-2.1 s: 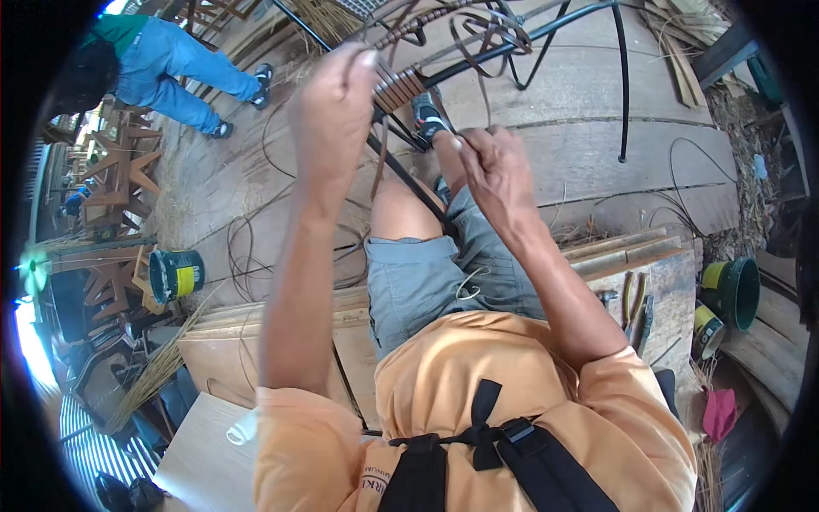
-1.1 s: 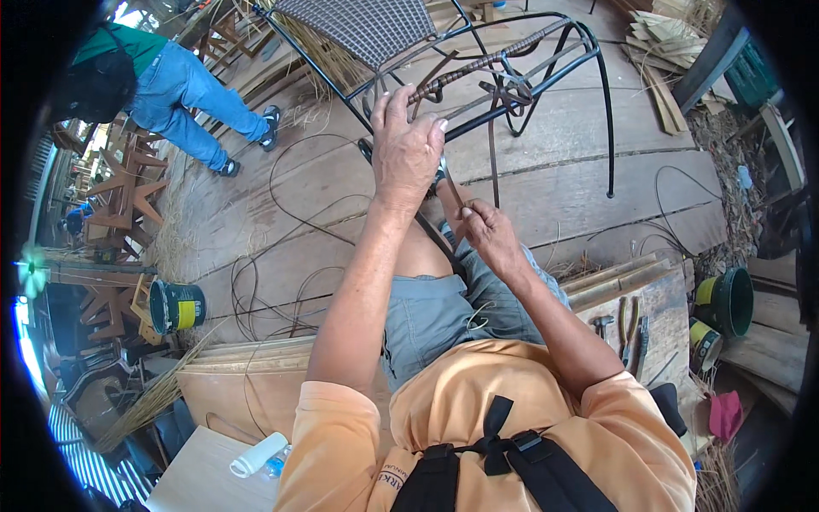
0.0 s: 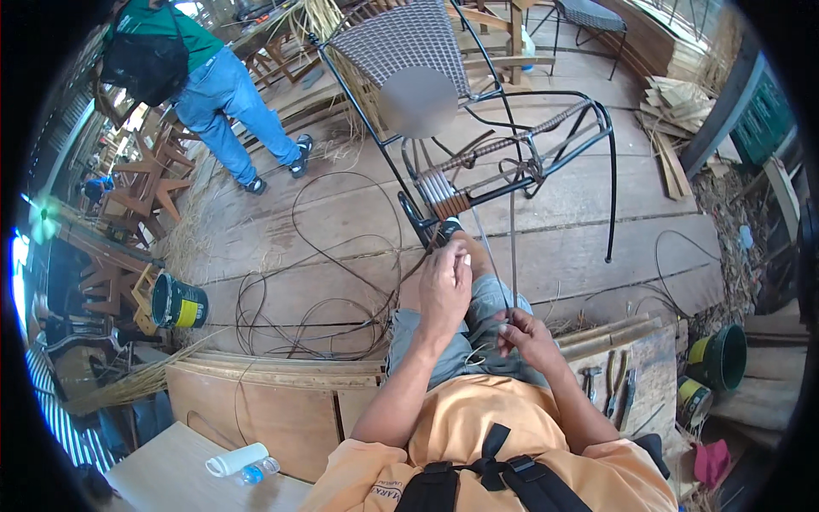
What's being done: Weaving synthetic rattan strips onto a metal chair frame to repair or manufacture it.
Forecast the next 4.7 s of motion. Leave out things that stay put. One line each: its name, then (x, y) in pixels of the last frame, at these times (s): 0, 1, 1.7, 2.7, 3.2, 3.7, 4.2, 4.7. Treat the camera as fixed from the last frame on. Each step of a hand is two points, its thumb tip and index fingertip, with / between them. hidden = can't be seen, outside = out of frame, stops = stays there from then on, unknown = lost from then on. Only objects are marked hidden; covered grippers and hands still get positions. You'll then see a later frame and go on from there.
brown synthetic rattan strip: (496, 275) (482, 257) (478, 214) (501, 76) (546, 181) (525, 226) (502, 235) (490, 238)
left hand: (467, 258)/(461, 243) (436, 239)/(434, 229) (422, 225)/(421, 209) (469, 55)/(490, 47) (387, 182)/(384, 173) (404, 208)/(400, 194) (410, 224)/(406, 208) (413, 227)/(408, 211)
right hand: (503, 326)/(496, 322) (498, 299)/(501, 283) (454, 237)/(447, 229) (490, 194)/(492, 177) (477, 172)/(474, 167) (497, 204)/(501, 183) (445, 178)/(431, 176) (433, 175)/(420, 167)

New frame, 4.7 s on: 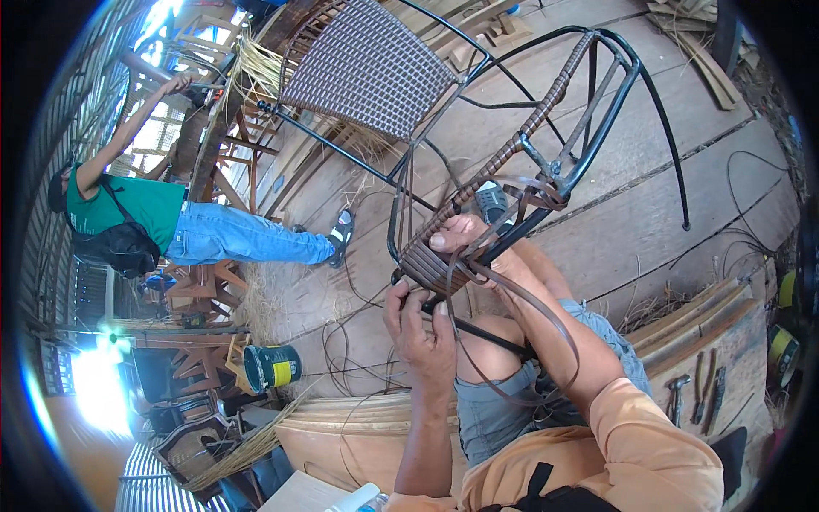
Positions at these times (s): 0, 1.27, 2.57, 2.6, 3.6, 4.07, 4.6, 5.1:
brown synthetic rattan strip: (531, 300) (486, 297) (450, 308) (466, 259) (498, 268) (512, 265) (524, 211) (510, 278)
left hand: (437, 308)/(424, 293) (463, 253)/(459, 258) (466, 295)/(463, 289) (465, 298)/(461, 292) (473, 275)/(460, 275) (466, 276)/(451, 258) (450, 264)/(444, 239) (449, 263)/(447, 249)
right hand: (435, 243)/(420, 232) (484, 219)/(472, 224) (494, 251)/(498, 240) (494, 250)/(498, 239) (503, 240)/(497, 224) (537, 270)/(548, 268) (539, 191)/(556, 209) (544, 236)/(524, 234)

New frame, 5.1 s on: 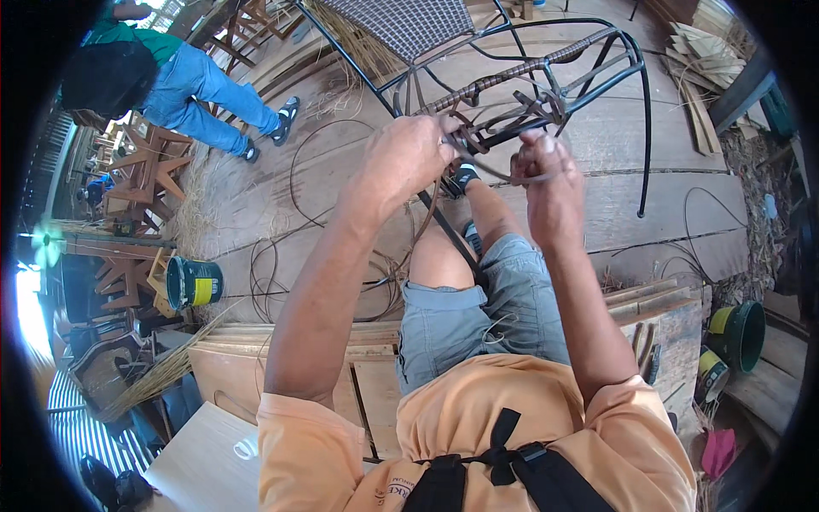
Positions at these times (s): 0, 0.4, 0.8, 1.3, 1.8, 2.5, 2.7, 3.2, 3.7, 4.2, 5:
brown synthetic rattan strip: (499, 175) (492, 152) (482, 136) (471, 128) (480, 161) (472, 151) (464, 156) (475, 145) (468, 182) (488, 142) (474, 140)
left hand: (443, 151)/(440, 143) (457, 134)/(461, 128) (448, 148)/(462, 132) (445, 145)/(451, 124) (480, 167)/(435, 119) (474, 161)/(433, 116) (463, 162)/(434, 121) (461, 169)/(461, 141) (455, 133)/(457, 128) (466, 139)/(459, 135) (466, 163)/(452, 131)
right hand: (544, 139)/(522, 139) (467, 161)/(465, 143) (483, 161)/(479, 166) (475, 171)/(466, 158) (495, 186)/(481, 184) (486, 169)/(475, 180) (470, 174)/(462, 184) (479, 183)/(468, 204) (467, 208)/(477, 222) (480, 172)/(480, 185) (482, 171)/(483, 173)

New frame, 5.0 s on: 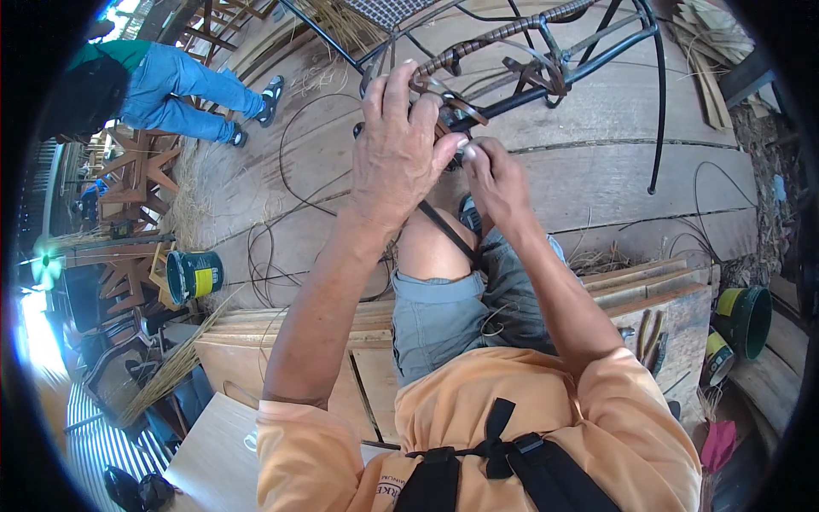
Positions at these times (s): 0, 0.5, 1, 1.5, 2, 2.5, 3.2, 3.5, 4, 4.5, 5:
brown synthetic rattan strip: (463, 113) (478, 125) (481, 175) (471, 158) (473, 165) (505, 160) (461, 143) (472, 131) (455, 125) (478, 132) (518, 148)
left hand: (453, 142)/(433, 107) (448, 136)/(429, 102) (457, 140)/(444, 102) (459, 135)/(427, 87) (459, 137)/(437, 86) (452, 138)/(435, 89) (450, 135)/(438, 96) (451, 132)/(444, 89) (452, 144)/(436, 102) stops
right hand: (473, 148)/(475, 149) (499, 166)/(510, 165) (492, 235)/(484, 246) (504, 192)/(487, 212) (492, 199)/(478, 188) (541, 215)/(528, 213) (480, 169)/(468, 188) (486, 147)/(483, 160) (468, 140)/(470, 152) (500, 111)/(488, 97) (535, 158)/(532, 161)

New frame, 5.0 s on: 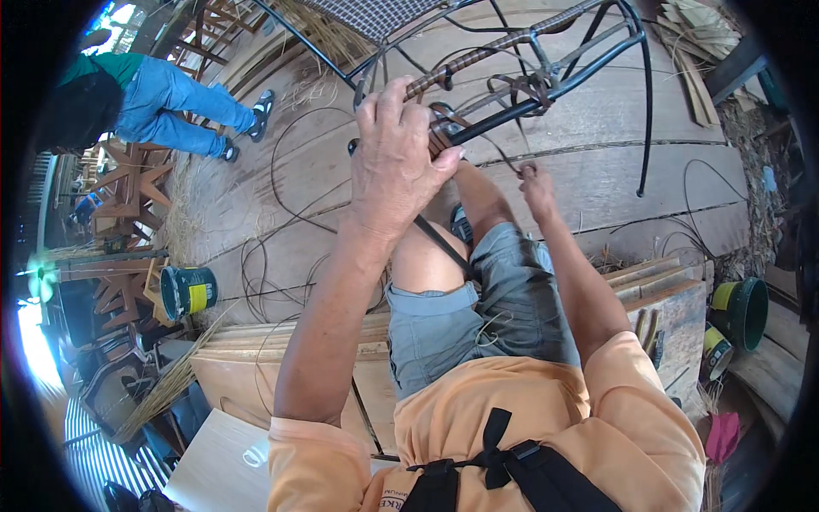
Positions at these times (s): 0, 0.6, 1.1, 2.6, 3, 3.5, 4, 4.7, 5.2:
brown synthetic rattan strip: (505, 156) (487, 120) (478, 106) (449, 191) (472, 84) (436, 178) (454, 135) (446, 241) (528, 278)
left hand: (446, 153)/(425, 118) (442, 156)/(434, 111) (435, 152)/(433, 109) (436, 132)/(434, 109) (445, 118)/(430, 121) (441, 99)/(439, 99) (439, 130)/(430, 123) (436, 124)/(422, 122) (451, 160)/(460, 143)
right hand: (523, 166)/(520, 169) (518, 167)/(516, 181) (499, 122)/(495, 104) (431, 121)/(422, 119) (440, 133)/(436, 134) (442, 133)/(436, 136) (450, 139)/(441, 135) (451, 151)/(442, 169) (514, 248)/(506, 264)

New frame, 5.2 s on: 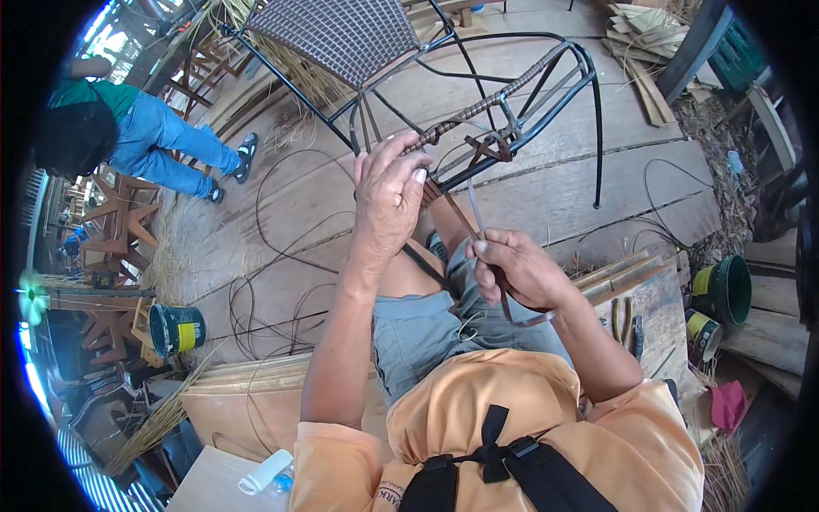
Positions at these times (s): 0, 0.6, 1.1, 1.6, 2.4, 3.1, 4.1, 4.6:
brown synthetic rattan strip: (493, 266) (533, 203) (515, 177) (523, 163) (489, 196) (478, 191) (567, 122) (528, 147)
left hand: (420, 176)/(426, 162) (497, 243)/(486, 242) (494, 238)/(485, 244) (497, 241)/(483, 246) (490, 228)/(475, 241) (479, 220)/(466, 224) (484, 224)/(474, 231) (484, 220)/(473, 228)
right hand: (478, 242)/(472, 257) (540, 290)/(554, 286) (517, 208)/(523, 203) (544, 184)/(547, 189) (484, 173)/(495, 179) (507, 180)/(503, 174) (639, 28)/(619, 31) (556, 126)/(577, 113)

